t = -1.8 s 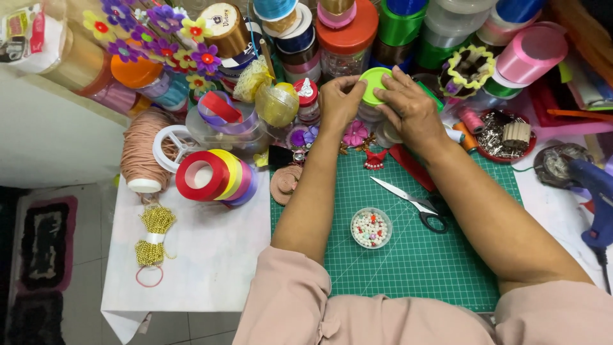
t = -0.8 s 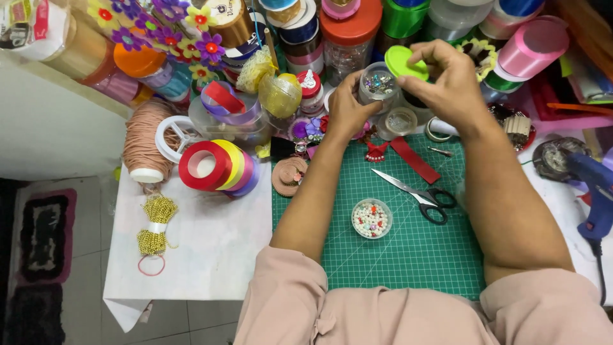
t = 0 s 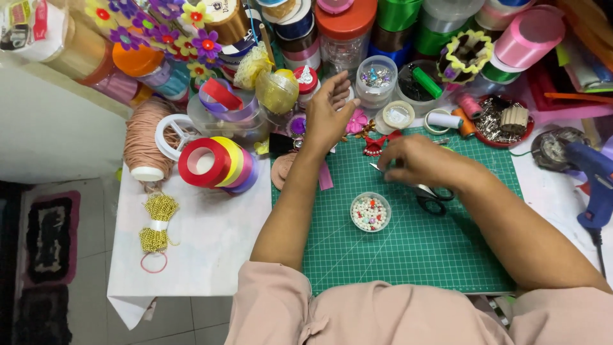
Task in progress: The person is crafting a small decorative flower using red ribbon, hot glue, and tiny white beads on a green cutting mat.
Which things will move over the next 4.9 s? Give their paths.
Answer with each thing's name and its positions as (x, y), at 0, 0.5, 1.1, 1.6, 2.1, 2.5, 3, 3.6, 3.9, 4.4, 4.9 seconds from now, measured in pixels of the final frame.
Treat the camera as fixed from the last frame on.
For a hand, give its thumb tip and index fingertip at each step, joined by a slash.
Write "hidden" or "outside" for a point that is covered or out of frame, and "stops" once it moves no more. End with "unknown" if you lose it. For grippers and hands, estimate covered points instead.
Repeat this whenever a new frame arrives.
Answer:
clear plastic lid with sticker: (472, 190) (472, 190) (472, 190) (478, 188) (458, 113) (381, 70) (376, 71) stops
small cream cup of rhinestones: (397, 115) (393, 116) (413, 138) stops
left hand: (358, 101)/(345, 71) (369, 144)/(373, 131) (362, 153)/(362, 129) (91, 177)/(59, 163) (296, 107)/(276, 78) (380, 97)/(350, 67) (385, 89)/(360, 62) (381, 95)/(362, 65) (380, 93)/(361, 67) (380, 93)/(361, 65) (373, 91)/(360, 66)
right hand: (389, 176)/(383, 169) (407, 132)/(405, 125) (444, 137)/(439, 130) (479, 214)/(478, 160) (453, 139)/(454, 89) (380, 89)/(367, 58) (377, 94)/(361, 66) (367, 92)/(369, 52) (366, 97)/(375, 52) (372, 92)/(374, 49) (363, 86)/(385, 51)

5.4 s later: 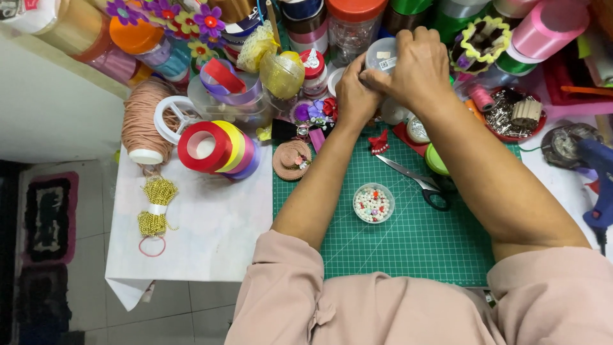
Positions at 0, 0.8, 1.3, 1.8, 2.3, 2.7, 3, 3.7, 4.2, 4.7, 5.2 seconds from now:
small container with lime green lid: (437, 159) (437, 159) (437, 159) (437, 159) (437, 159) (437, 159) (444, 157) (424, 91) (389, 57) stops
small cream cup of rhinestones: (418, 130) (418, 130) (418, 130) (418, 130) (418, 130) (418, 130) (418, 130) (418, 130) (418, 130) (420, 133) (407, 150)
red ribbon flower with white beads: (378, 143) (378, 143) (378, 143) (378, 143) (378, 143) (378, 143) (378, 143) (372, 135) (367, 135) (371, 143) (374, 140)
left hand: (386, 80)/(368, 52) (381, 79)/(367, 53) (386, 80)/(360, 46) (389, 83)/(359, 45) (383, 80)/(358, 47) (387, 92)/(349, 44) (392, 133)/(367, 93) (369, 140)/(367, 124) (363, 140)/(364, 129) (377, 135)/(376, 123) (378, 122)/(379, 126)
right hand: (367, 74)/(399, 37) (365, 71)/(396, 39) (371, 79)/(390, 31) (379, 79)/(388, 30) (373, 73)/(393, 42) (434, 101)/(442, 65) (439, 174)/(447, 141) (412, 114)/(428, 79) (396, 70)/(404, 43) (424, 149)/(424, 146) (434, 125)/(432, 121)

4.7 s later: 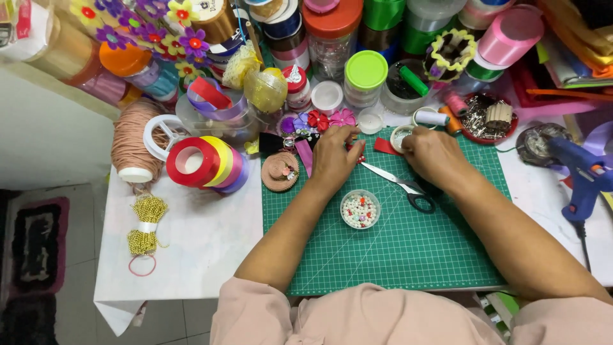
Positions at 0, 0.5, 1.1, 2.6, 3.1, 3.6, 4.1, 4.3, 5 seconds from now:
small cream cup of rhinestones: (402, 139) (392, 155) (392, 155) (389, 156) (390, 156) (388, 157) stops
left hand: (361, 142)/(359, 131) (363, 130)/(364, 134) (348, 130)/(349, 135) (383, 170)/(379, 143) (391, 176)/(381, 142) (389, 171)/(382, 145) (382, 172)/(374, 143) (382, 170)/(373, 141) (384, 174)/(377, 145)
right hand: (407, 153)/(407, 151) (414, 130)/(412, 126) (386, 113)/(383, 112) (380, 114)/(380, 116) (397, 131)/(400, 133) (401, 128)/(400, 126) (382, 117)/(375, 111) (381, 118)/(380, 114) (397, 113)/(394, 113)

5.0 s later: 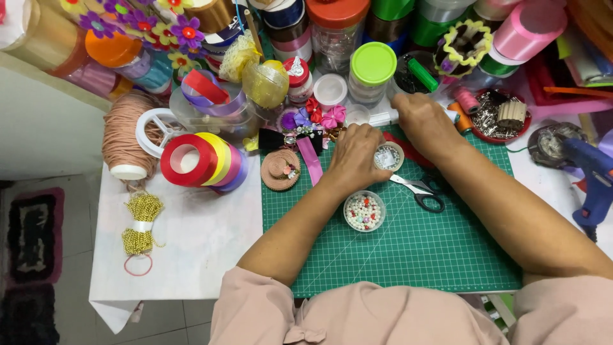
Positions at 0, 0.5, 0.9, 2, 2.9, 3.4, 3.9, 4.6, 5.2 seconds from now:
left hand: (388, 175)/(381, 144) (390, 175)/(381, 142) (391, 178)/(385, 142) (380, 132)/(380, 130) (384, 113)/(385, 122) (385, 114)/(387, 120) (380, 132)/(384, 140) (392, 110)/(394, 118) (386, 146)/(384, 150)
right hand: (403, 111)/(400, 111) (408, 135)/(401, 129) (419, 113)/(420, 117) (402, 114)/(408, 115) (394, 157)/(394, 160) (407, 114)/(410, 118) (412, 116)/(416, 117) (408, 122)/(406, 121) (415, 118)/(413, 123)

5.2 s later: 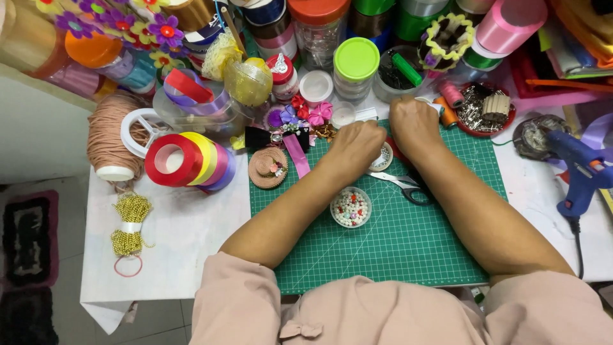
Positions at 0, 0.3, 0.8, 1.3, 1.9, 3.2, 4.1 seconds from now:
small cream cup of rhinestones: (381, 157) (381, 157) (381, 157) (377, 154) (377, 155) (373, 144) (319, 89)
left hand: (373, 141)/(371, 145) (373, 146)/(375, 151) (369, 112)/(372, 114) (377, 156)/(372, 133) (372, 176)/(371, 142) (376, 163)/(364, 134) (329, 103)/(308, 82)
right hand: (402, 113)/(401, 118) (395, 115)/(400, 119) (415, 108)/(412, 104) (405, 108)/(403, 111) (395, 117)/(400, 120) (560, 205)/(588, 201) (568, 208)/(594, 211)

